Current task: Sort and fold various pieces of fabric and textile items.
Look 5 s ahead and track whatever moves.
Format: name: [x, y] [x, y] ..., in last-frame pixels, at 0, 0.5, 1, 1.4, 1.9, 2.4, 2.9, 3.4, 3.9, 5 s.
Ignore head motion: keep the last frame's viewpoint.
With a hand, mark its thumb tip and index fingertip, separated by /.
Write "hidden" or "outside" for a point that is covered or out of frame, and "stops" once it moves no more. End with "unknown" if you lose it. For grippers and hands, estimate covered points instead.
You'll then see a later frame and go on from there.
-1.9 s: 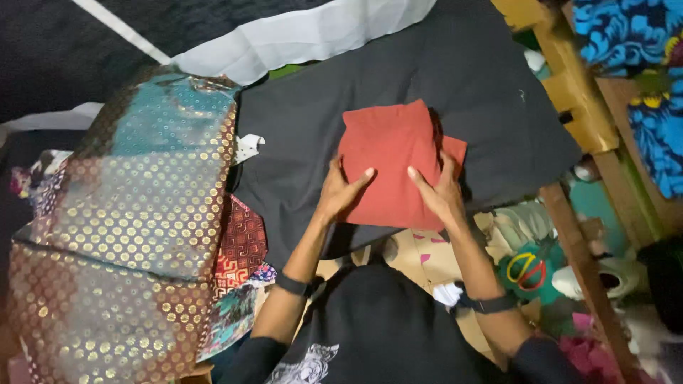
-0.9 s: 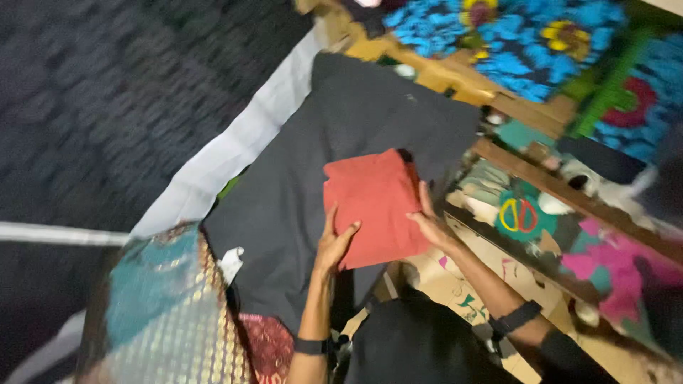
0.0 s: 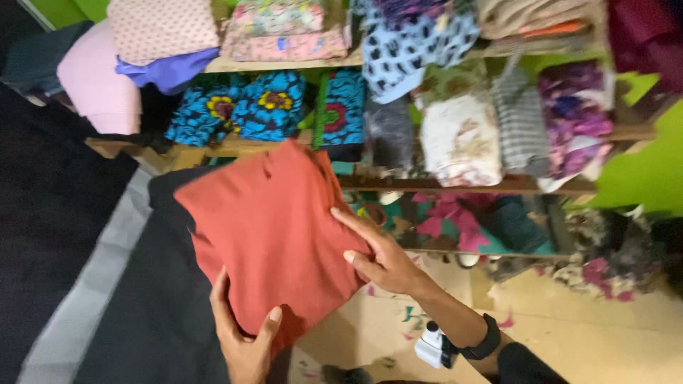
folded rust-orange cloth: [275, 237] outside outside outside outside hidden hidden hidden hidden hidden
left hand: [276, 302]/[228, 270] outside outside outside outside [575, 215]/[559, 212] outside outside outside outside
right hand: [350, 255]/[339, 212] outside outside outside outside [628, 175]/[619, 158] [435, 313]/[412, 296] outside outside outside

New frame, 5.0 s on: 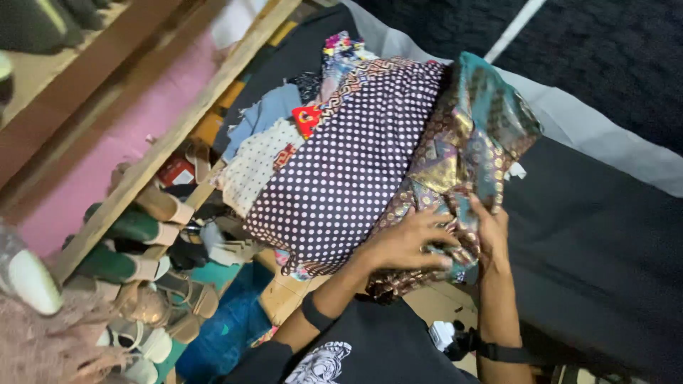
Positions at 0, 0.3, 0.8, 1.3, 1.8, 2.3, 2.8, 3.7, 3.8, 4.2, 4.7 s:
teal and brown gold-dotted brocade garment: [459, 171] [462, 184] [463, 163] [342, 148] [440, 194] [461, 184] [615, 227] [622, 264] [633, 261] [569, 236] [628, 248]
left hand: [445, 267]/[455, 246] [433, 209]/[410, 173] [422, 205]/[422, 175] [297, 190]/[285, 177] [348, 202]/[346, 185] [452, 205]/[452, 177] [584, 215]/[607, 181] [612, 308]/[634, 274] [585, 267]/[613, 251] [492, 172]/[468, 157] [516, 246]/[522, 229]
right hand: [472, 204]/[472, 204] [496, 217]/[493, 213] [446, 195]/[453, 178] [389, 170]/[397, 138] [558, 229]/[606, 230] [488, 206]/[507, 186] outside [635, 289]/[641, 284] [659, 299]/[671, 275] [661, 296]/[674, 282] [566, 265]/[596, 223]

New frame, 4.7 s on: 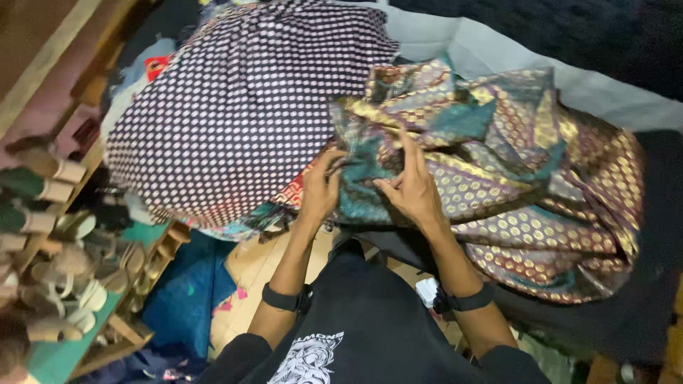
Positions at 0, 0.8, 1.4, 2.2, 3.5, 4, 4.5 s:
teal and brown gold-dotted brocade garment: [480, 171] [504, 179] [511, 195] [423, 148] [360, 138] [286, 125] [291, 129]
left hand: [339, 171]/[345, 154] [371, 182]/[367, 160] [420, 232]/[425, 151] [299, 81]/[310, 60] [237, 90]/[229, 70] [110, 101]/[37, 68] [116, 67]/[98, 55]
right hand: [379, 183]/[399, 136] [511, 178]/[577, 141] [473, 191]/[473, 173] [331, 83]/[349, 48] [277, 81]/[275, 61] [274, 46]/outside outside

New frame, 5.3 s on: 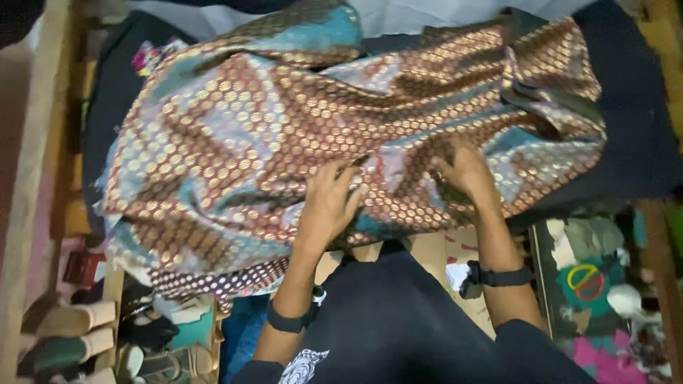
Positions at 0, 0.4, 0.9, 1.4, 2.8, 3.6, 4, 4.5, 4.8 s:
teal and brown gold-dotted brocade garment: [336, 133] [387, 132] [415, 126] [416, 137] [423, 121] [398, 115] [469, 114] [420, 149] [415, 155]
left hand: [358, 187]/[353, 166] [492, 229]/[495, 211] [606, 169]/[608, 118] [512, 215]/[528, 188] [407, 146]/[410, 133] [296, 151]/[286, 130] [326, 150]/[322, 136] [362, 254]/[353, 225] [375, 276]/[343, 275]
right hand: [439, 159]/[451, 140] [589, 145]/[637, 120] [590, 142]/[599, 135] [572, 182]/[599, 156] [521, 118]/[514, 98] [536, 80]/[531, 64] [661, 96]/[631, 70] [539, 213]/[519, 187] [510, 249]/[491, 204]

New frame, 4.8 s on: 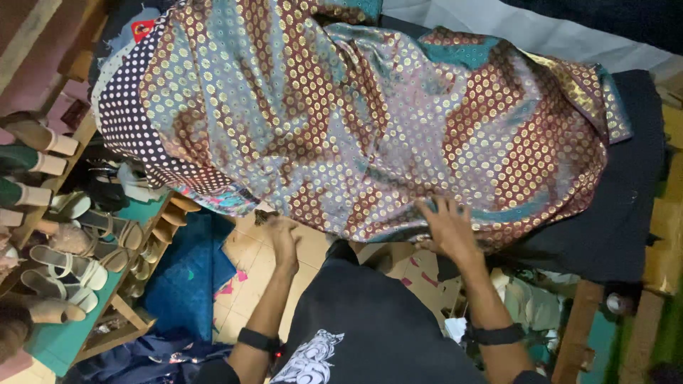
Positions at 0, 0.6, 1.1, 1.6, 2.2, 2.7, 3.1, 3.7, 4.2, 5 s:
teal and brown gold-dotted brocade garment: [374, 123] [373, 114] [373, 114] [340, 115] [269, 87] [254, 81] [234, 45] [297, 72] [284, 54] [320, 102]
left hand: [292, 223]/[264, 210] [339, 177]/[350, 174] [215, 172]/[233, 172] [176, 146]/[197, 134] [166, 151]/[140, 127] [96, 132]/[110, 110] [68, 7]/outside [101, 34]/[102, 23] [91, 1]/outside [266, 155]/[261, 137]
right hand: [423, 249]/[425, 200] [415, 226]/[422, 183] [467, 220]/[461, 196] [396, 225]/[405, 174] [231, 141]/[210, 110] [241, 144]/[232, 132] [226, 24]/outside [295, 83]/[318, 54] [280, 17]/outside [389, 217]/[408, 208]

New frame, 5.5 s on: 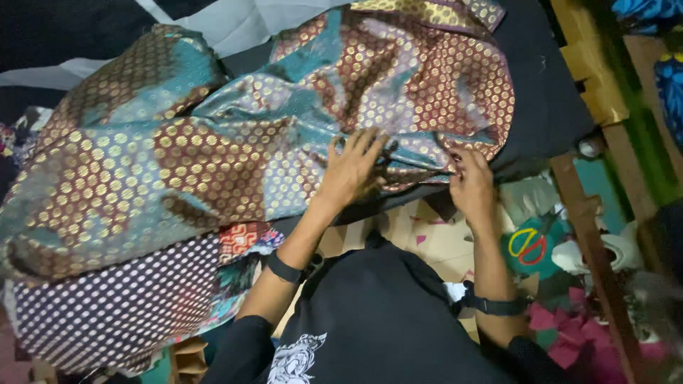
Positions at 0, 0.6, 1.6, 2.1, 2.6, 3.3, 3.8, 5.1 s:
teal and brown gold-dotted brocade garment: [267, 133] [278, 117] [263, 116] [282, 124] [269, 123] [274, 121] [270, 129] [265, 137]
left hand: [379, 178]/[383, 135] [366, 95]/[365, 86] [378, 153]/[367, 140] [390, 177]/[390, 149] [375, 173]/[365, 157] [332, 109]/[325, 70] [378, 184]/[358, 124] [395, 163]/[397, 149]
right hand: [449, 176]/[451, 155] [515, 98]/[512, 92] [505, 123]/[503, 104] [565, 143]/[560, 113] [521, 152]/[514, 135] [543, 56]/[571, 34] [485, 128]/[511, 88] [444, 166]/[430, 122]

